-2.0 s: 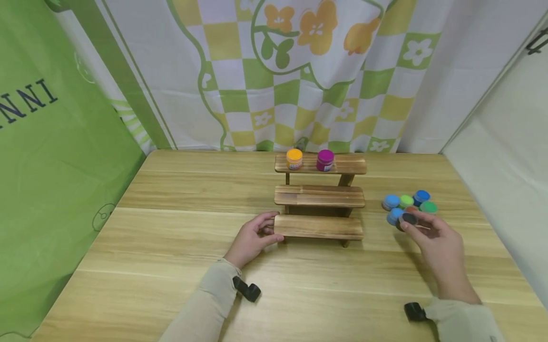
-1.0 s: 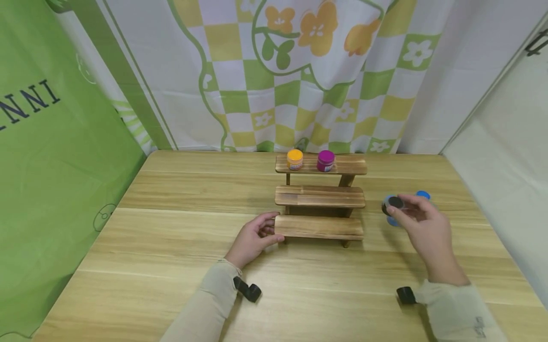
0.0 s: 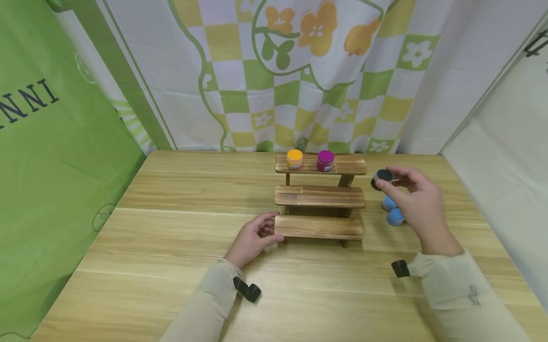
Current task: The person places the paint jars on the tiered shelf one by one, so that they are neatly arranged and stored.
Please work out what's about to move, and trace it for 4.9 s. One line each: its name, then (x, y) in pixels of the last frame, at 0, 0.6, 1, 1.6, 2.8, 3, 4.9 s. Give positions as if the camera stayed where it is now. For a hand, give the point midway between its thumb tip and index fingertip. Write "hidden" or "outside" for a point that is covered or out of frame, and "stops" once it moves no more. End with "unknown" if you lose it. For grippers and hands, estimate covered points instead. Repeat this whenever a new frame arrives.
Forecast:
black paint jar: (382, 180) (375, 171) (370, 167) (363, 162) (356, 158) stops
right hand: (383, 176) (376, 167) (370, 163) (363, 158) (356, 155) (358, 154) (394, 184)

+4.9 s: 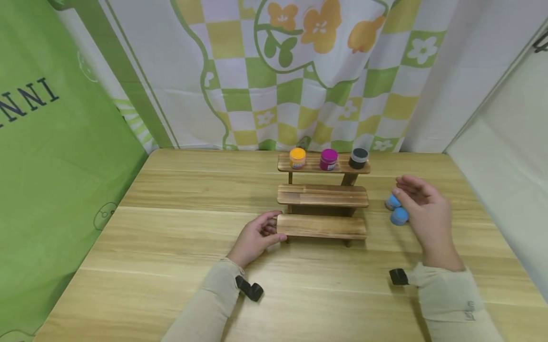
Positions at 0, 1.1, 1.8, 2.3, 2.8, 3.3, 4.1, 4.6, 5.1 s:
green paint jar: (433, 209) (433, 209) (433, 209) (431, 208) (431, 209) (432, 209) (433, 202) (432, 197) (427, 192)
right hand: (398, 183) (430, 188) (435, 196) (432, 200) (433, 203) (433, 202) (434, 196) (434, 191) (430, 185)

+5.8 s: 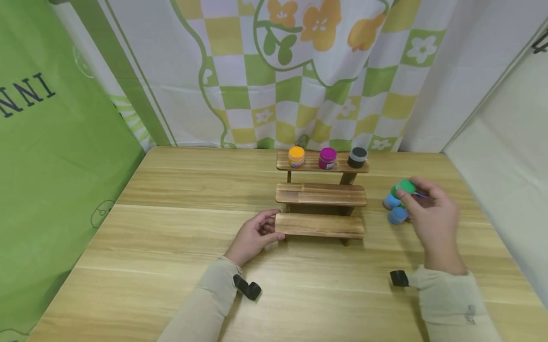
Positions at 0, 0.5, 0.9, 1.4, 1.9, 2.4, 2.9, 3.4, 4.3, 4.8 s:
green paint jar: (404, 189) (375, 193) (357, 193) (337, 193) (320, 194) (306, 192) (298, 189) stops
right hand: (404, 185) (377, 189) (360, 189) (339, 190) (322, 191) (308, 190) (300, 187) (298, 186) (309, 190) (326, 192)

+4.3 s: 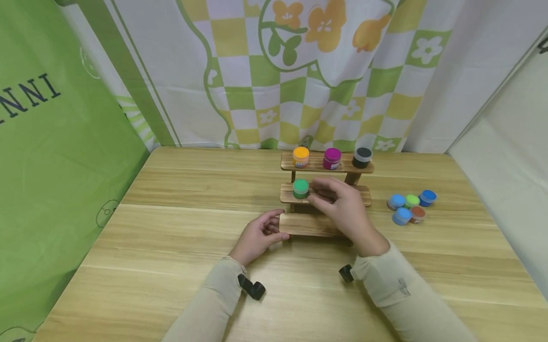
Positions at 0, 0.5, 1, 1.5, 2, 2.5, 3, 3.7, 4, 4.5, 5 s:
right hand: (313, 191) (330, 193) (342, 196) (355, 197) (370, 195) (393, 193) (406, 194) (415, 199) (417, 201) (421, 206) (418, 211)

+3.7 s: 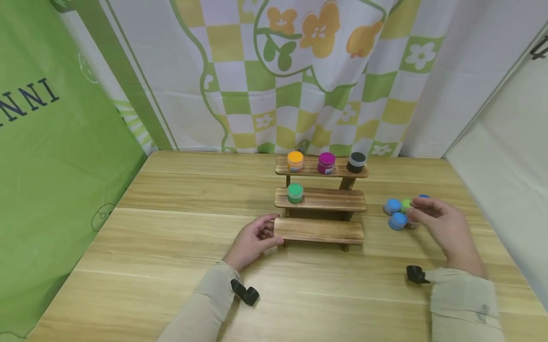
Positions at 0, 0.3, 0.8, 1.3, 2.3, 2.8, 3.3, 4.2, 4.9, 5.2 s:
reddish-brown paint jar: (412, 222) (412, 222) (412, 222) (413, 219) (415, 216) (417, 212) (412, 206) (391, 201) (378, 200) (374, 200)
right hand: (411, 203) (413, 206) (416, 211) (413, 215) (416, 213) (418, 208) (411, 204) (393, 197) (380, 198) (376, 198)

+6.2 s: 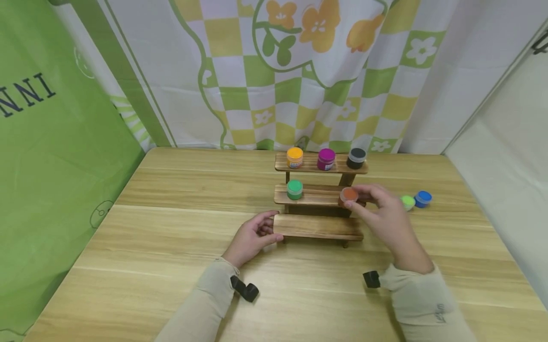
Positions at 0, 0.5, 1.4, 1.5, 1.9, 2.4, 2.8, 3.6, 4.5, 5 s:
reddish-brown paint jar: (348, 197) (338, 193) (327, 190) stops
right hand: (352, 195) (341, 191) (330, 188) (330, 188) (332, 190) (343, 190) (353, 190) (376, 186) (401, 182) (411, 182)

